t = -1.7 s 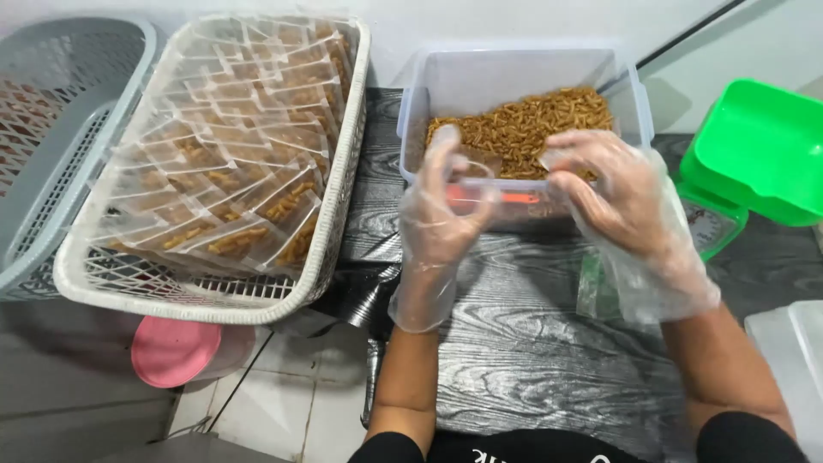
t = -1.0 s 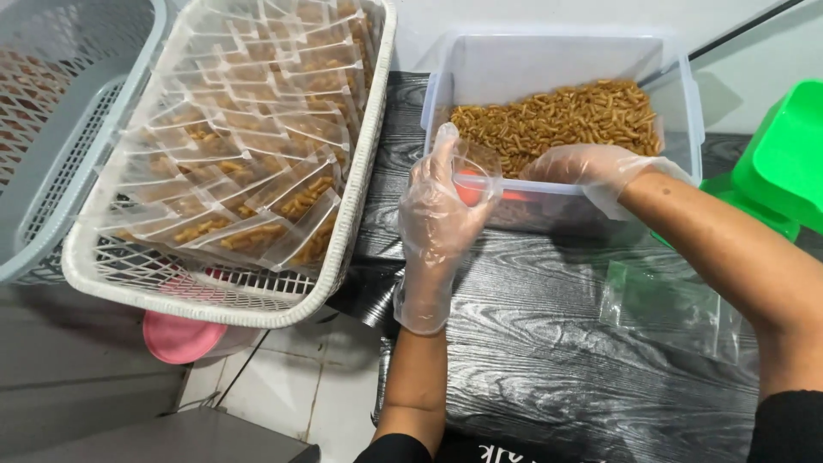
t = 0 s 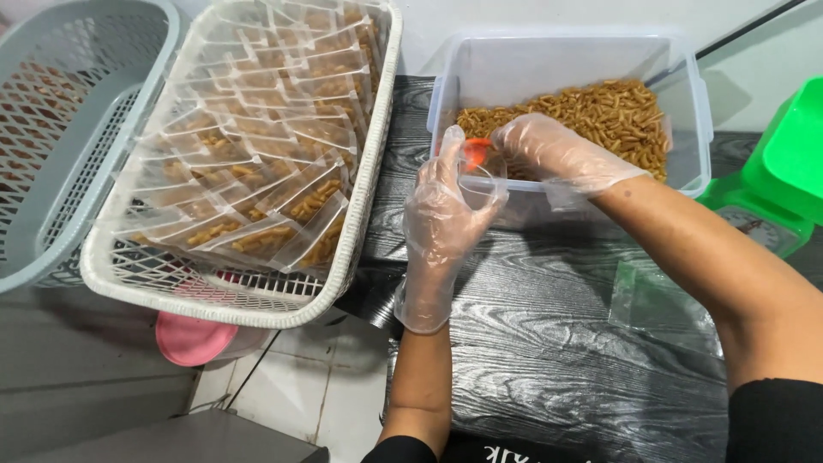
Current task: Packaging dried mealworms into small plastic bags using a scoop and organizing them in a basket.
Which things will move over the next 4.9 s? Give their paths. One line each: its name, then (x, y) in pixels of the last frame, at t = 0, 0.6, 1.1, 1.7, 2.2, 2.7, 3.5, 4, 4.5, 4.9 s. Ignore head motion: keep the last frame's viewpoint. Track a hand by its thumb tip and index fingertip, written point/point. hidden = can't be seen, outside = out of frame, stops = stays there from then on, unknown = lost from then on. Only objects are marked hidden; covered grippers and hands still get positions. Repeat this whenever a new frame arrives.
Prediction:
orange plastic scoop: (481, 149) (546, 172) (555, 101) (514, 152) (523, 96) (483, 191) (553, 113) (509, 146) (505, 111) (468, 122)
right hand: (512, 161)/(504, 157) (575, 162)/(552, 167) (612, 88)/(617, 103) (602, 182)/(564, 145) (568, 122)/(598, 151) (505, 177)/(502, 177) (621, 99)/(602, 98) (563, 180)/(589, 212) (542, 99)/(548, 111) (490, 138)/(493, 152)

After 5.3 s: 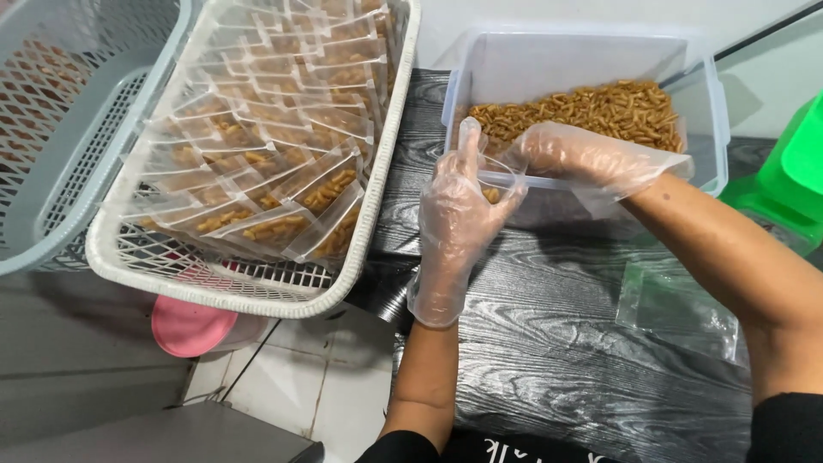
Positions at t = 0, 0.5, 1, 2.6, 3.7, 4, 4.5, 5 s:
orange plastic scoop: (533, 133) (596, 151) (493, 137) (557, 114) (546, 160) (543, 168) (566, 117) (539, 142)
right hand: (512, 184)/(517, 183) (628, 132)/(628, 140) (529, 143)/(519, 140) (645, 125)/(630, 142) (530, 171)/(522, 167) (552, 168)/(539, 159) (640, 86)/(621, 89) (601, 133)/(646, 225)

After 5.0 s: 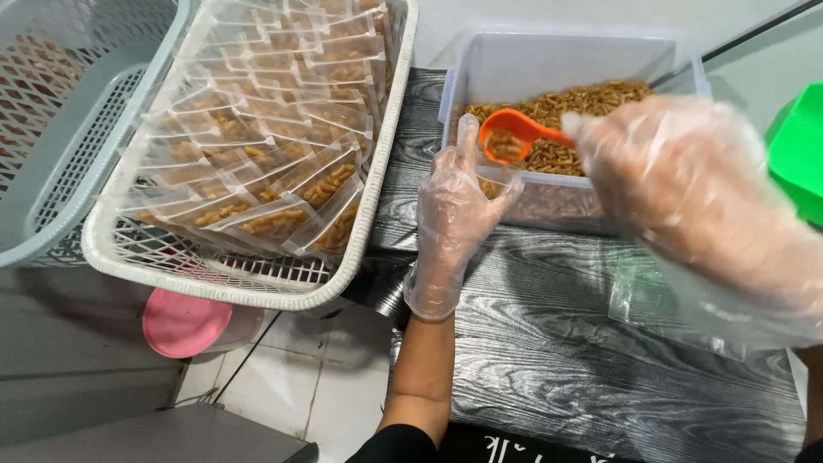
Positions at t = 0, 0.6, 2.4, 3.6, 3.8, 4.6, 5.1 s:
orange plastic scoop: (534, 131) (512, 122) (542, 109) (480, 104) (459, 135) (566, 156) (583, 165)
right hand: (593, 121)/(636, 210) (552, 103)/(551, 106) (608, 81)/(602, 90) (501, 105)/(500, 116) (508, 132)/(505, 141) (637, 130)/(597, 139) (635, 126)/(624, 117)

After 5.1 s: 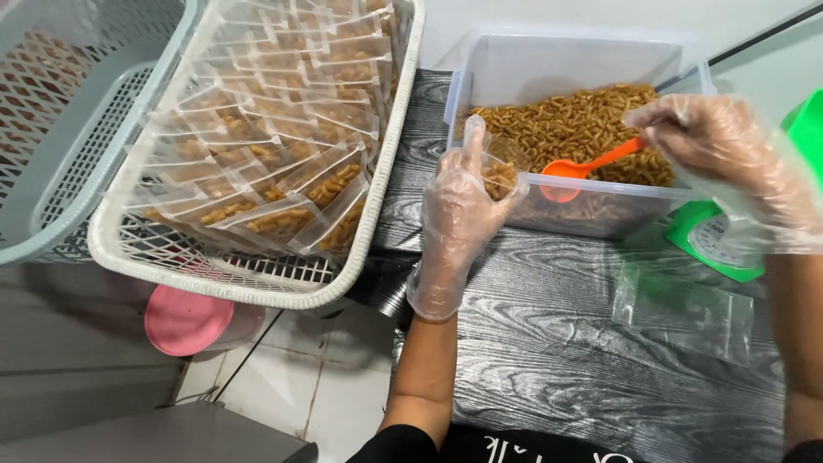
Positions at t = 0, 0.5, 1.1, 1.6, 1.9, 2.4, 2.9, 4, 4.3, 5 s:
orange plastic scoop: (589, 167) (556, 160) (583, 145) (599, 133) (596, 139) (566, 133) (664, 104) (637, 146) (619, 133) (577, 125)
left hand: (522, 177)/(472, 118) (526, 177)/(474, 118) (526, 175)/(475, 116) (529, 176)/(477, 118) (535, 174)/(477, 117) (544, 179)/(484, 114) (535, 176)/(478, 119) (534, 176)/(478, 118) (534, 175)/(479, 117) (540, 181)/(481, 115)
right hand: (642, 128)/(631, 119) (579, 128)/(560, 139) (653, 118)/(636, 130) (665, 143)/(661, 139) (658, 179)/(646, 164) (592, 216)/(585, 203) (699, 138)/(680, 129) (706, 125)/(696, 125) (699, 134)/(691, 128) (619, 206)/(602, 205)

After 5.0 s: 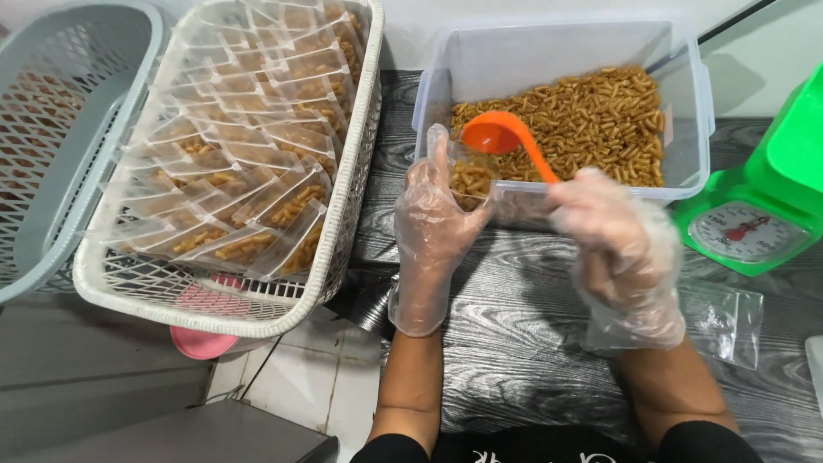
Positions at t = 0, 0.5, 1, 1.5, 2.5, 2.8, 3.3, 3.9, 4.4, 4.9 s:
orange plastic scoop: (522, 139) (624, 157) (618, 163) (595, 167) (531, 172) (500, 154) (585, 152) (572, 170) (556, 164) (533, 158)
small clear plastic bag: (472, 176) (470, 176) (469, 177) (460, 178) (474, 183) (467, 180) (451, 178) (464, 179) (466, 179) (497, 187)
left hand: (506, 189)/(440, 126) (493, 184)/(437, 130) (504, 188)/(438, 130) (482, 174)/(443, 132) (508, 188)/(445, 129) (507, 187)/(443, 127) (489, 184)/(431, 130) (492, 185)/(443, 131) (493, 185)/(445, 131) (531, 203)/(480, 139)
right hand: (570, 224)/(554, 222) (652, 148)/(632, 142) (647, 140)/(623, 148) (644, 132)/(624, 135) (591, 240)/(566, 230) (547, 280)/(536, 253) (610, 156)/(589, 152) (621, 142)/(600, 142) (585, 154)/(572, 150) (502, 201)/(503, 190)

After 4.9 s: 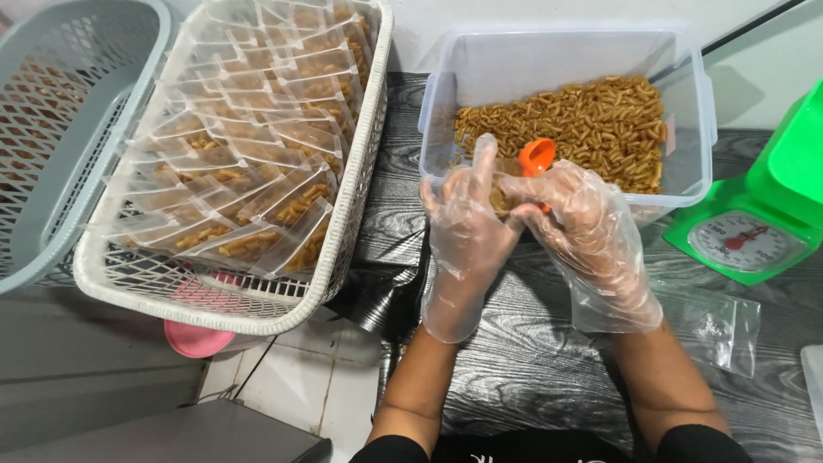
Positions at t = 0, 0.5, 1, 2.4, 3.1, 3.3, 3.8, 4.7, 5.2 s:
orange plastic scoop: (539, 162) (585, 160) (596, 156) (626, 177) (616, 150) (622, 139) (613, 169) (613, 180) (602, 153)
small clear plastic bag: (502, 190) (543, 166) (549, 163) (499, 187) (512, 197) stops
left hand: (535, 207)/(486, 143) (546, 209)/(489, 143) (544, 217)/(489, 141) (514, 192)/(471, 141) (532, 209)/(486, 140) stops
right hand: (507, 204)/(508, 193) (616, 157)/(601, 159) (631, 163)/(614, 165) (658, 154)/(647, 153) (680, 132)/(684, 135) (673, 138)/(670, 133) (640, 145)/(626, 143) (648, 150)/(632, 148) (670, 135)/(675, 133)

